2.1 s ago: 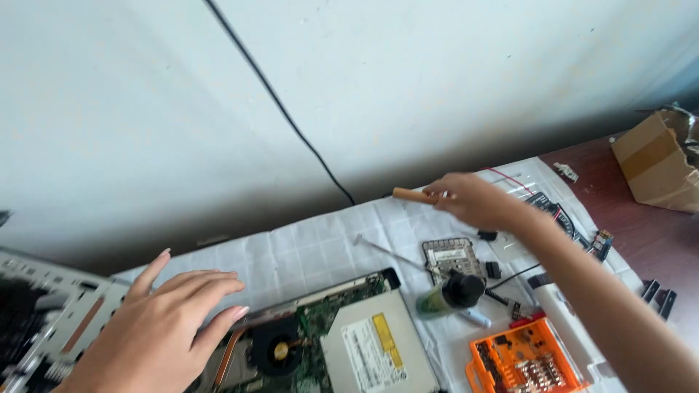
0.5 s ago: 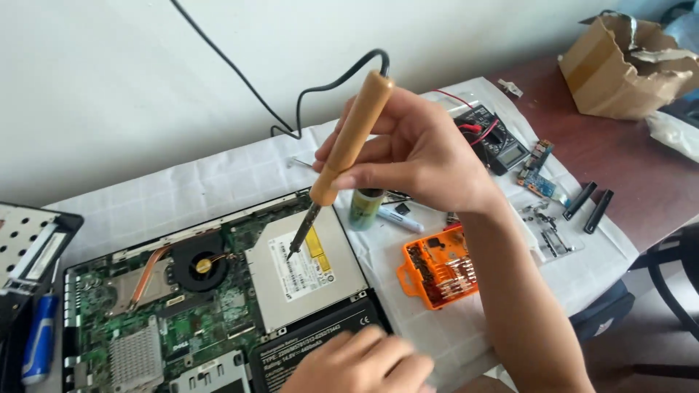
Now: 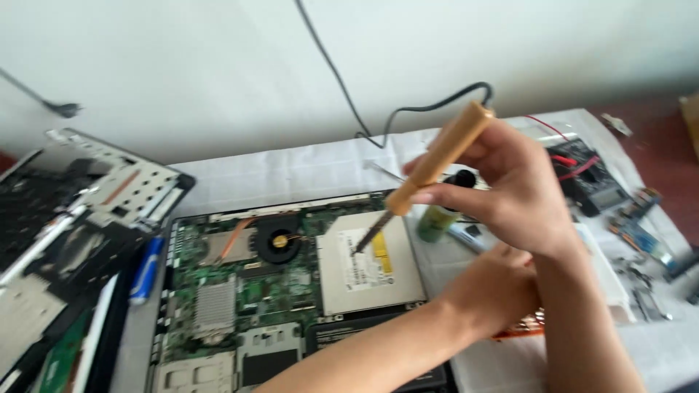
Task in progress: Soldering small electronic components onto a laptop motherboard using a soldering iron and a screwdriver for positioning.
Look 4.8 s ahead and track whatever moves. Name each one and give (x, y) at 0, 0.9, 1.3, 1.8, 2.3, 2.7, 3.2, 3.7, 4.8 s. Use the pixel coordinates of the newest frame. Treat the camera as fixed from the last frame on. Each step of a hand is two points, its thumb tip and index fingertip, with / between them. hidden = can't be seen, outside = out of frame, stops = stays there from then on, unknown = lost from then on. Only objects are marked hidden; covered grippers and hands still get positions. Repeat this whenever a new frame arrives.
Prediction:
wooden-handled soldering iron: (413, 188) (396, 183) (358, 203) (356, 223) (361, 219) (354, 220) (355, 217) (354, 215) (333, 244)
small amber rosin lump: hidden (141, 307) (154, 293) (182, 289) (171, 292) (169, 288) (179, 288) (178, 289) (151, 293)
left hand: (530, 283)/(554, 276) (147, 314)/(150, 298) (153, 300)/(169, 279) (183, 299)/(182, 266) (171, 296)/(178, 281) (166, 295)/(176, 273) (174, 293)/(186, 273) (172, 295)/(186, 273) (141, 304)/(156, 295)
right hand: (422, 202)/(431, 153) (411, 170)/(421, 140) (369, 204)/(379, 180) (365, 222)/(375, 199) (368, 216)/(378, 196) (362, 214)/(373, 197) (362, 212)/(373, 193) (362, 210)/(373, 191) (335, 246)/(355, 213)

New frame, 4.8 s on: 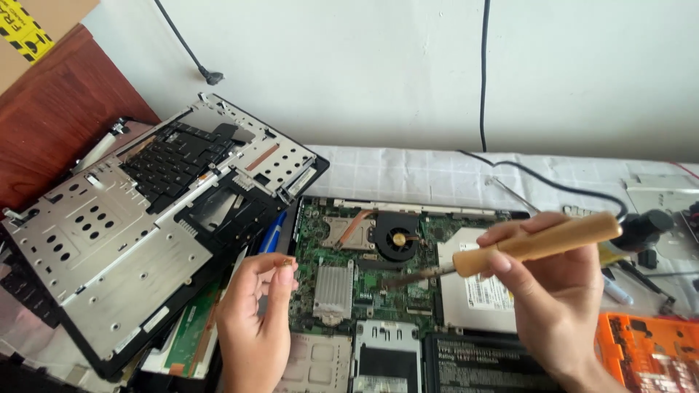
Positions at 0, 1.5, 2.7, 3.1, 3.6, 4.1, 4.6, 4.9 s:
wooden-handled soldering iron: (491, 258) (387, 353) outside outside outside (501, 247) (477, 235) (477, 240)
small amber rosin lump: (288, 263) (313, 264) stops
left hand: (284, 271)/(291, 266) (473, 288)/(474, 232) outside outside unknown
right hand: (496, 260)/(525, 231) outside/(504, 316) outside outside outside (530, 250)/(517, 226) (500, 218)/(486, 222) (498, 224)/(477, 225)

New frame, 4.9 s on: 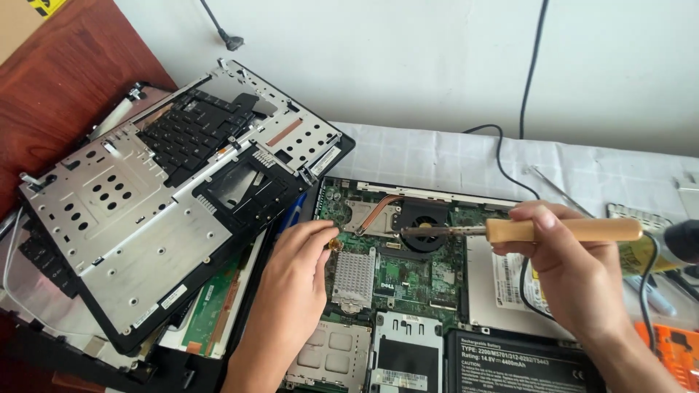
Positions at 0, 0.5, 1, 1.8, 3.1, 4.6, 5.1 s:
wooden-handled soldering iron: (516, 230) (527, 244) (535, 240) (533, 239) (535, 250) (524, 235) (476, 274)
small amber rosin lump: (334, 245) (354, 247) (412, 285) (412, 285) (358, 242) hidden hidden
left hand: (325, 252)/(336, 228) (352, 256)/(353, 241) (364, 259)/(366, 249) (393, 292)/(396, 263) (355, 248)/(366, 233) (465, 225)/(478, 188) (429, 259)/(472, 236)
right hand: (542, 215)/(516, 215) (551, 228)/(525, 229) (571, 222)/(538, 227) (569, 220)/(539, 225) (584, 228)/(543, 242) (530, 248)/(527, 226) (438, 339)/(491, 233)

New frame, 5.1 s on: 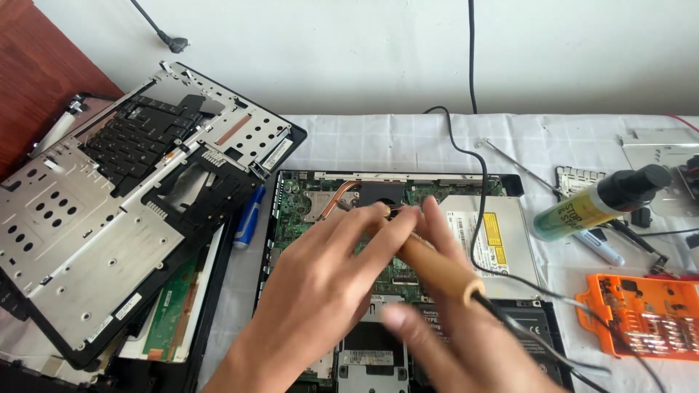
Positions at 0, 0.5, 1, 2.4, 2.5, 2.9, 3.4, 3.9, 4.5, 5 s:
wooden-handled soldering iron: (415, 249) (277, 247) (277, 251) (267, 250) (266, 252) (267, 251) (266, 248) (265, 248) (262, 251) (262, 259)
left hand: (370, 240)/(405, 211) (262, 243)/(278, 246) (261, 235)/(276, 243) (258, 232)/(265, 244) (258, 233)/(263, 246) (257, 233)/(263, 247) (258, 229)/(269, 239) (258, 230)/(266, 241) (255, 228)/(267, 246) (258, 230)/(256, 257)
right hand: (385, 316)/(429, 208) (427, 385)/(406, 337) (426, 313)/(431, 296) (427, 308)/(424, 290) (428, 305)/(426, 288) (433, 294)/(430, 279) stops

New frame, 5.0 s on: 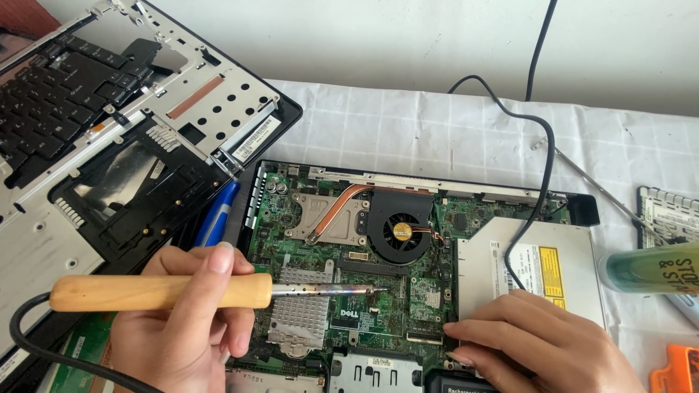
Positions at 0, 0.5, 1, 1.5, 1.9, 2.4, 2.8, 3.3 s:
left hand: (220, 248)/(215, 286) (211, 250)/(215, 278) (222, 247)/(221, 275) (220, 243)/(220, 274) (218, 243)/(216, 276) (214, 242)/(219, 272) (215, 243)/(221, 267) (215, 245)/(214, 273)

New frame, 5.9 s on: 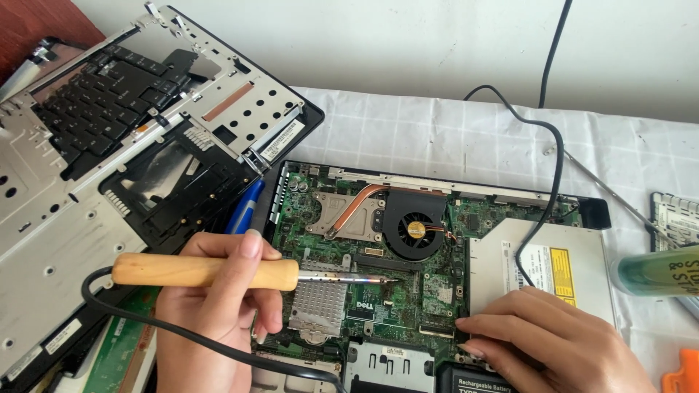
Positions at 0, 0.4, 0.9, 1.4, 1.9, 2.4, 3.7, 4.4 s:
wooden-handled soldering iron: (257, 274) (257, 274) (256, 273) (253, 274) (254, 274) (252, 270) (257, 278) (234, 278)
left hand: (247, 235)/(254, 258) (253, 234)/(261, 257) (254, 235)/(263, 256) (251, 237)/(260, 257) (254, 238)/(265, 257) (252, 238)/(262, 257) (257, 245)/(263, 262) (220, 236)/(230, 263)

